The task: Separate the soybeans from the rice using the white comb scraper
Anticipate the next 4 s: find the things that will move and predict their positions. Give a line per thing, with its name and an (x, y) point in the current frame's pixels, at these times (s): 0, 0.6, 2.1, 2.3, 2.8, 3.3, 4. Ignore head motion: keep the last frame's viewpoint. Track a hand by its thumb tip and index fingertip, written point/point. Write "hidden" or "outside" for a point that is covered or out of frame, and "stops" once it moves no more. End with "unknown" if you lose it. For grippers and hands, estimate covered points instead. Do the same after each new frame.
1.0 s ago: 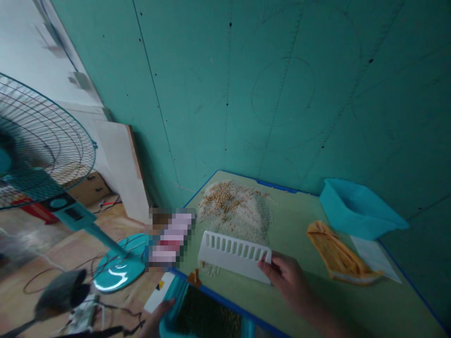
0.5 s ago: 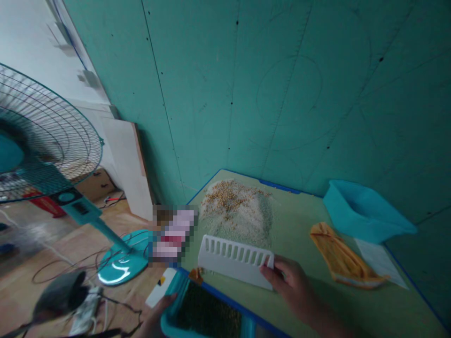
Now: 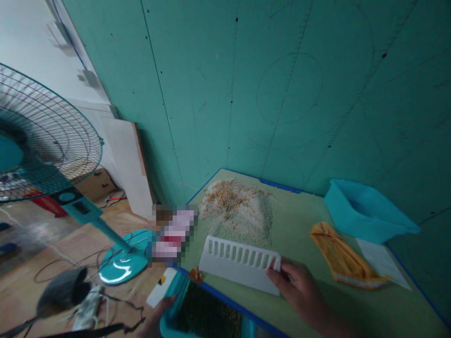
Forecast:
teal basket containing beans: (209, 313) (210, 315) (211, 318) (213, 319) (218, 322) (220, 322) (221, 319)
left hand: (175, 300)/(176, 292) (176, 300)/(184, 283) (177, 297)/(185, 283) (180, 297)/(186, 283) (185, 298)/(194, 283) (187, 296)/(197, 284) (188, 294)/(197, 281)
right hand: (267, 270)/(264, 282) (269, 270)/(268, 285) (268, 266)/(267, 278) (269, 266)/(265, 273) (269, 270)/(272, 279) (269, 272)/(272, 279) (272, 270)/(279, 280)

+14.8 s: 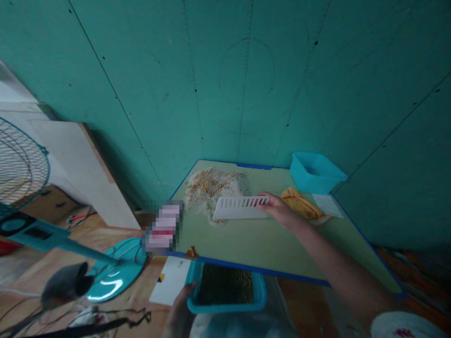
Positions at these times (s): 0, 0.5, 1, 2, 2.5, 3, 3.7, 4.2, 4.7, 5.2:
white comb scraper: (240, 207) (244, 208) (244, 212) (243, 214) (242, 218) (239, 224) (241, 229) (248, 213) (246, 211) (243, 211)
right hand: (257, 207)/(254, 198) (257, 205)/(257, 197) (258, 208)/(257, 201) (257, 208)/(257, 203) (256, 211)/(255, 205) (253, 215)/(251, 209) (255, 219)/(252, 212) (262, 207)/(261, 201) (260, 206)/(260, 200) (257, 206)/(256, 201)

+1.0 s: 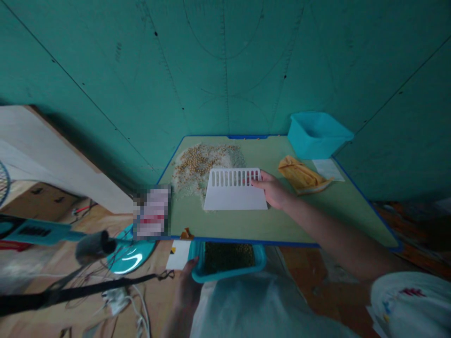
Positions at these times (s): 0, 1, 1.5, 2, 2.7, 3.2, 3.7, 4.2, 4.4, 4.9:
white comb scraper: (235, 190) (235, 192) (234, 196) (231, 203) (233, 207) (240, 189) (238, 188) stops
right hand: (251, 183)/(250, 176) (250, 183)/(250, 178) (248, 187)/(247, 180) (245, 192)/(243, 186) (248, 195)/(244, 189) (255, 182)/(254, 176) (253, 181)/(252, 175) stops

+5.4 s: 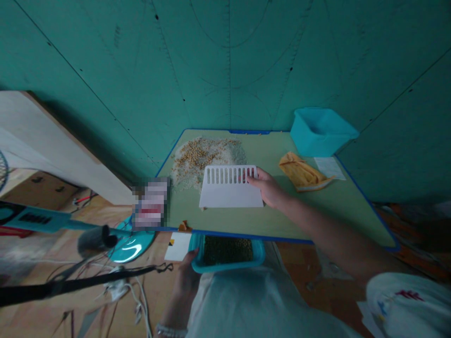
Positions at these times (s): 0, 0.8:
white comb scraper: (231, 187) (224, 204)
right hand: (246, 180)/(245, 174) (240, 199)/(240, 192)

